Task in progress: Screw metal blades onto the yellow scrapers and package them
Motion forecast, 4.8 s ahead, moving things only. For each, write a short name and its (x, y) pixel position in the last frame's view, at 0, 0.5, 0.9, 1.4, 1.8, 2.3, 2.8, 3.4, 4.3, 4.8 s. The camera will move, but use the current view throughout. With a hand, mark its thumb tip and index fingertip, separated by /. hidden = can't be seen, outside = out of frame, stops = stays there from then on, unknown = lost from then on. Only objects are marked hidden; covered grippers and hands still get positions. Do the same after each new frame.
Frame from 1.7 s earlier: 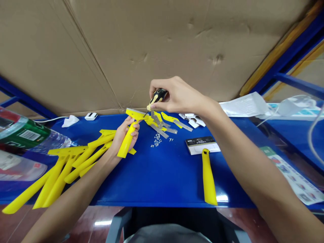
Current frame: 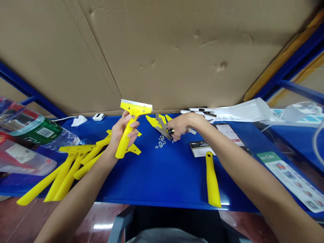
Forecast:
yellow scraper with metal blade: (128, 130) (131, 131) (134, 135) (135, 138) (137, 140) (138, 141) (143, 143) stops
black and yellow screwdriver: (171, 131) (185, 78) (169, 93) (157, 110) (155, 113) (157, 112) (163, 114) (178, 63) (158, 90) (158, 93)
left hand: (132, 115)/(129, 108) (137, 118)/(133, 113) (141, 119)/(138, 115) (145, 122)/(141, 117) (148, 124)/(144, 119) (149, 125)/(146, 120) (156, 130)/(155, 125) (153, 129)/(152, 123) (151, 126)/(149, 123) (151, 126)/(148, 123)
right hand: (177, 142)/(175, 138) (162, 82)/(166, 83) (156, 96)/(156, 98) (150, 114)/(147, 114) (149, 117)/(147, 117) (150, 117)/(149, 119) (156, 126)/(160, 122) (164, 69)/(170, 39) (148, 99)/(152, 78) (148, 102)/(151, 84)

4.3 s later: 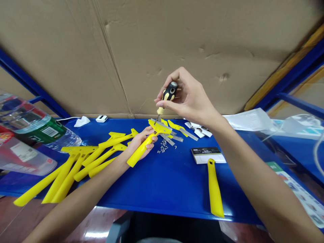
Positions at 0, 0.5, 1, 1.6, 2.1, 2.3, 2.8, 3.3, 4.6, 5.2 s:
black and yellow screwdriver: (167, 98) (165, 100) (169, 105) (166, 109) (165, 110) (164, 109) (164, 107) (165, 108) stops
right hand: (156, 106)/(161, 86) (156, 108)/(160, 91) (154, 114)/(163, 97) (158, 115)/(160, 109) (162, 116)/(158, 109) (164, 116)/(157, 108) (162, 116)/(160, 107) (161, 116)/(162, 108) (162, 117)/(162, 108) (164, 118)/(162, 108)

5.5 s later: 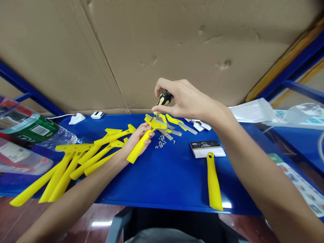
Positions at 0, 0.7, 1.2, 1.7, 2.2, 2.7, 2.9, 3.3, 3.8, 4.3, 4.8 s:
yellow scraper with metal blade: (142, 141) (142, 141) (142, 142) (142, 141) (142, 141) (143, 142) (142, 141) (140, 139) (140, 140) (136, 133) (134, 128)
black and yellow screwdriver: (162, 102) (161, 102) (160, 101) (159, 102) (158, 103) (158, 100) (156, 99) (153, 100) (155, 96) (173, 64) (218, 46)
left hand: (152, 127)/(150, 123) (152, 127)/(151, 122) (154, 127)/(151, 123) (152, 128)/(148, 123) (152, 127)/(148, 123) (154, 129)/(148, 124) (152, 127)/(147, 123) (150, 124)/(145, 121) (150, 124)/(143, 122) (144, 119)/(139, 115) (139, 117)/(136, 111)
right hand: (155, 111)/(157, 99) (160, 112)/(155, 100) (155, 111)/(152, 98) (156, 113)/(153, 103) (155, 113)/(153, 104) (151, 113)/(154, 100) (151, 112)/(151, 99) (148, 110)/(150, 100) (146, 105)/(152, 96) (162, 63)/(174, 47) (190, 41)/(195, 45)

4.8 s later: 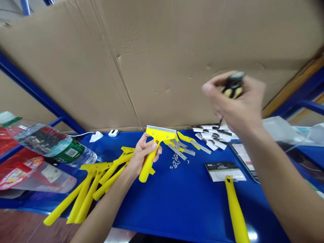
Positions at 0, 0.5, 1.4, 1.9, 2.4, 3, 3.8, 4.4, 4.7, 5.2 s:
yellow scraper with metal blade: (153, 153) (158, 159) (156, 152) (156, 153) (156, 155) (153, 153) (152, 153) (150, 151) (150, 152) (149, 148)
black and yellow screwdriver: (230, 91) (181, 127) (192, 124) (212, 122) (215, 104) (211, 103) (194, 112) (179, 127) (174, 132) (176, 133)
black and white packaging card: hidden hidden hidden (204, 127) (204, 108) (188, 98) (178, 119) (169, 141) (170, 149) (161, 147)
left hand: (158, 143)/(154, 135) (165, 146)/(168, 147) (162, 145)/(161, 151) (160, 142)/(158, 148) (160, 141)/(158, 145) (155, 135)/(156, 137) (154, 135)/(155, 136) (150, 133)/(153, 133) (150, 132)/(154, 133) (147, 131)/(152, 129)
right hand: (205, 86)/(209, 88) (170, 139)/(171, 137) (181, 133)/(180, 134) (211, 131)/(209, 121) (209, 109)/(208, 107) (186, 108)/(192, 103) (179, 116)/(176, 101) (167, 132)/(171, 126) (163, 137)/(168, 134) (166, 138)/(170, 141)

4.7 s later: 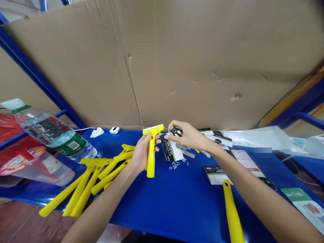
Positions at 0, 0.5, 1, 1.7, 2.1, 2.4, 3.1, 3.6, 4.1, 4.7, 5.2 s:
yellow scraper with metal blade: (152, 150) (152, 146) (142, 135) (147, 134) (156, 139) (159, 142) (163, 148) (155, 148) (154, 148) (151, 161) (159, 156)
black and yellow screwdriver: (177, 132) (179, 133) (178, 130) (175, 135) (179, 135) (179, 132) (185, 127) (179, 127) (179, 129) (181, 128) (185, 125)
black and white packaging card: (172, 148) (163, 145) (165, 137) (163, 151) (162, 143) (158, 138) (160, 130) (157, 127) (157, 126) (161, 134) (170, 134)
left hand: (153, 131)/(157, 132) (150, 129)/(155, 128) (133, 124)/(139, 119) (138, 126)/(138, 121) (151, 131)/(151, 125) (154, 132)/(156, 128) (144, 134)/(160, 127) (158, 134)/(159, 131) (155, 132)/(158, 133) (160, 144)/(155, 148) (163, 141)/(167, 148)
right hand: (165, 136)/(170, 133) (169, 137)/(172, 141) (171, 139)/(169, 130) (166, 148)/(164, 139) (164, 141)/(163, 134) (163, 137)/(165, 135) (169, 123)/(173, 124) (165, 127)/(168, 128) (166, 134)/(170, 133) (167, 135)/(163, 124) (170, 129)/(173, 131)

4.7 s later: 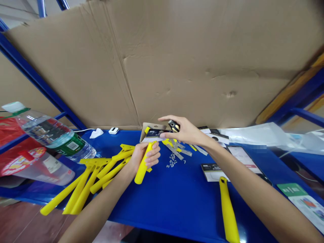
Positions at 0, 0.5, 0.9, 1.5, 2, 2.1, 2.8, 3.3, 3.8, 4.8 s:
yellow scraper with metal blade: (146, 159) (154, 154) (156, 142) (159, 156) (165, 159) (167, 161) (203, 187) (218, 204) stops
black and yellow screwdriver: (175, 127) (179, 124) (181, 121) (185, 121) (186, 123) (187, 123) (202, 139) (214, 120) (224, 112) (197, 131)
black and white packaging card: (154, 133) (162, 133) (164, 128) (170, 134) (175, 136) (177, 138) (207, 160) (209, 170) stops
yellow scraper without blade: (126, 155) (126, 155) (126, 155) (126, 155) (126, 155) (126, 155) (126, 155) (126, 155) (137, 156) (149, 120)
left hand: (156, 143)/(151, 147) (158, 140)/(163, 147) (162, 143)/(152, 129) (166, 144)/(167, 141) (170, 147)/(171, 145) (172, 149)/(174, 147) (209, 207)/(202, 178) (205, 212)/(206, 190) (130, 163)/(127, 159) (144, 129)/(144, 125)
right hand: (161, 134)/(158, 123) (165, 128)/(168, 130) (168, 125)/(166, 120) (171, 127)/(174, 129) (176, 129)/(177, 131) (177, 131)/(178, 132) (209, 155)/(207, 149) (204, 133)/(208, 131) (207, 123)/(209, 123) (197, 146)/(197, 139)

